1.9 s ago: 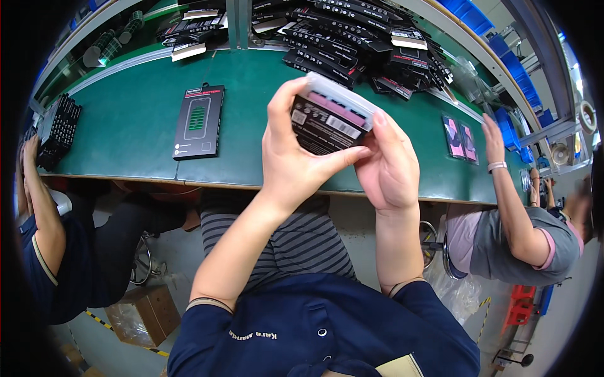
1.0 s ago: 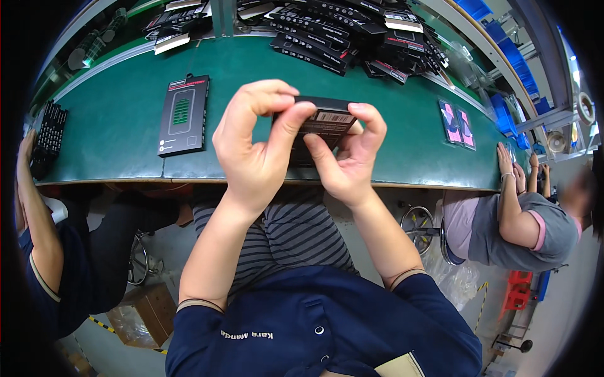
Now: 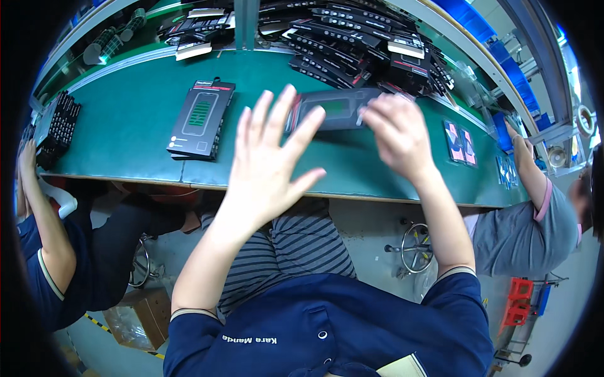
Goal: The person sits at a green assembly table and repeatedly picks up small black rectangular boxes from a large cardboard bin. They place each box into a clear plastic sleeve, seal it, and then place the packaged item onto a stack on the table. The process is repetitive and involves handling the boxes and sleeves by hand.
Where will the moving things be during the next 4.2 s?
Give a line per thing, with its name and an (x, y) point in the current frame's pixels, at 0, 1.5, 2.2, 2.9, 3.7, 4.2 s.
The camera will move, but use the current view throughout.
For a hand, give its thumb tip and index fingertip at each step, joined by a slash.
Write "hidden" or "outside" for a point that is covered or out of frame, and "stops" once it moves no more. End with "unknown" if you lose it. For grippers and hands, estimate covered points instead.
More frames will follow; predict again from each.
black battery box: (335, 109) (317, 167) (328, 145) (285, 134) (198, 115) (198, 115)
black battery box: hidden hidden hidden hidden (344, 168) (318, 147)
clear sleeve with pink and black battery: (453, 141) (354, 175) hidden hidden hidden hidden
clear sleeve with pink and black battery: (468, 146) (468, 146) (468, 146) (468, 146) (469, 140) (394, 148)
left hand: (311, 168)/(309, 108) (329, 189)/(338, 138) (335, 129)/(303, 105) (261, 117)/(237, 87) (327, 201)/(338, 162) (324, 178)/(315, 134)
right hand: (383, 122)/(373, 109) (349, 190)/(346, 131) (362, 135)/(366, 121) (281, 194)/(305, 183) (456, 142)/(465, 137) (388, 166)/(407, 159)

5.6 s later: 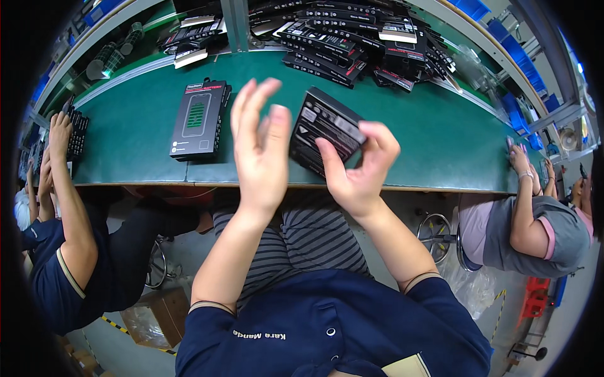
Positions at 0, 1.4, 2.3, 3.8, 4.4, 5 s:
black battery box: (326, 132) (161, 96) (158, 105) stops
black battery box: hidden hidden (339, 135) (344, 152) (342, 165) (344, 146)
clear sleeve with pink and black battery: hidden hidden (457, 121) (401, 158) hidden hidden
left hand: (282, 109)/(255, 91) (170, 114)/(148, 75) (333, 183)/(351, 124) (350, 176)/(355, 130) (354, 184)/(362, 126) (336, 118)/(330, 108)
right hand: (317, 146)/(352, 137) (344, 83)/(349, 69) (451, 124)/(461, 116) (401, 177)/(404, 152) (376, 149)/(371, 108) (378, 133)/(382, 117)

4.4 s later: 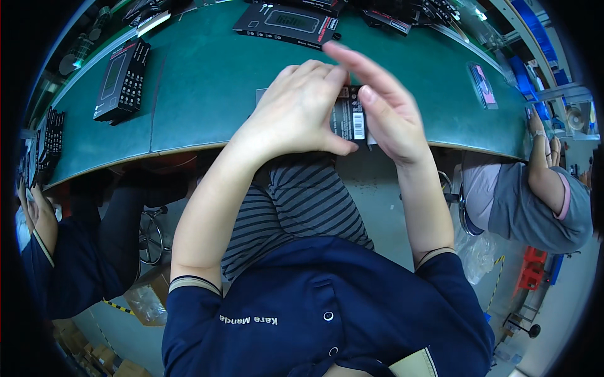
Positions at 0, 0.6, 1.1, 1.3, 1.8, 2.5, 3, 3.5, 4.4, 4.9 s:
black battery box: (326, 113) (317, 83) (325, 83) (241, 94) (182, 89) stops
black battery box: (286, 24) (286, 24) (286, 24) (286, 24) (299, 100) (288, 115) (292, 111) (317, 60) (316, 81) (196, 78)
clear sleeve with pink and black battery: (483, 86) (483, 86) (483, 86) (483, 86) (483, 86) (385, 84) (370, 94) hidden hidden hidden
left hand: (343, 136)/(350, 67) (304, 48)/(295, 36) (267, 49)/(252, 28) (231, 74)/(212, 45) (342, 148)/(343, 113) (303, 129)/(309, 73) (301, 136)/(303, 75) (337, 102)/(309, 24) (260, 48)/(230, 31) (212, 88)/(178, 58)
right hand: (366, 91)/(357, 43) (366, 66)/(369, 45) (309, 104)/(362, 83) (272, 147)/(292, 134) (389, 69)/(399, 49) (385, 107)/(399, 94) (380, 125)/(376, 93) (386, 81)/(376, 29) (304, 105)/(338, 83) (344, 10)/outside

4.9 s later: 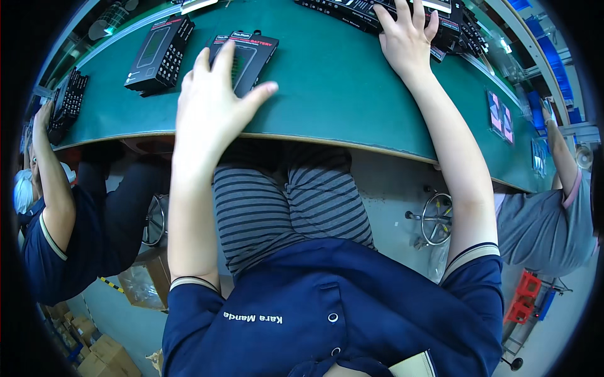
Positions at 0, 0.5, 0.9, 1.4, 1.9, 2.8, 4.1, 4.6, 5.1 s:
black battery box: (241, 66) (218, 64) (218, 64) (218, 64) (218, 64) hidden hidden hidden hidden
black battery box: hidden (349, 69) (371, 119) (365, 122) (385, 91) (268, 73) (217, 67) stops
black battery box: hidden hidden (313, 68) (313, 68) (313, 68) (313, 68) (332, 107) (373, 71) (374, 93)
clear sleeve with pink and black battery: (494, 112) (494, 112) (477, 102) (419, 130) hidden hidden hidden hidden hidden
clear sleeve with pink and black battery: (507, 123) (507, 123) (507, 123) (507, 123) (507, 123) (507, 123) (405, 118) hidden hidden
left hand: (253, 79)/(224, 43) (356, 97)/(333, 45) (356, 139)/(377, 93) (367, 146)/(372, 94) (383, 70)/(355, 43) (257, 60)/(242, 34) (342, 138)/(344, 77) (382, 115)/(365, 36) (352, 50)/(338, 29)
right hand: (385, 28)/(377, 9) (419, 82)/(430, 69) (468, 106)/(476, 102) (425, 153)/(421, 133) (429, 75)/(414, 47) (284, 142)/(295, 122) (402, 141)/(415, 124) (412, 96)/(408, 54) (406, 72)/(410, 56)

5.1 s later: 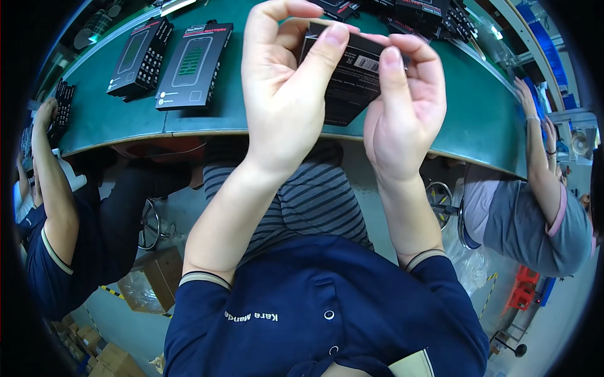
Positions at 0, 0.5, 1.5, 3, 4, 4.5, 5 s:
black battery box: (351, 75) (349, 82) (163, 43) hidden hidden hidden hidden
bunch of flat black boxes: hidden hidden hidden hidden (224, 345) (243, 327) hidden
left hand: (328, 34)/(313, 13) (288, 39)/(264, 31) (190, 53)/(192, 37) (200, 332)/(218, 353) (214, 349)/(215, 351) (247, 328)/(235, 323) (259, 309)/(245, 311)
right hand: (389, 54)/(393, 38) (334, 103)/(381, 107) (288, 134)/(296, 118) (301, 86)/(311, 63) (294, 93)/(305, 66) (295, 93)/(303, 66) (294, 99)/(297, 71)

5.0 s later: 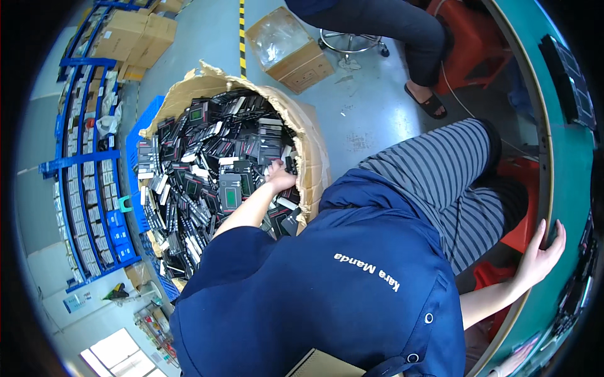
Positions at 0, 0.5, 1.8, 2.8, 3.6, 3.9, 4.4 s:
bunch of flat black boxes: hidden hidden (580, 187) (577, 228) (582, 249) hidden hidden
black battery box: hidden hidden hidden hidden (578, 270) (537, 297) (542, 256)
clear sleeve with pink and black battery: hidden hidden (525, 342) (525, 342) (525, 342) (525, 342) (531, 311)
right hand: (546, 222)/(559, 222) (545, 220)/(558, 221) (525, 253)/(559, 267) (545, 274)/(559, 284) (563, 296)/(570, 297) (517, 330)/(528, 328) (523, 307)/(526, 313)

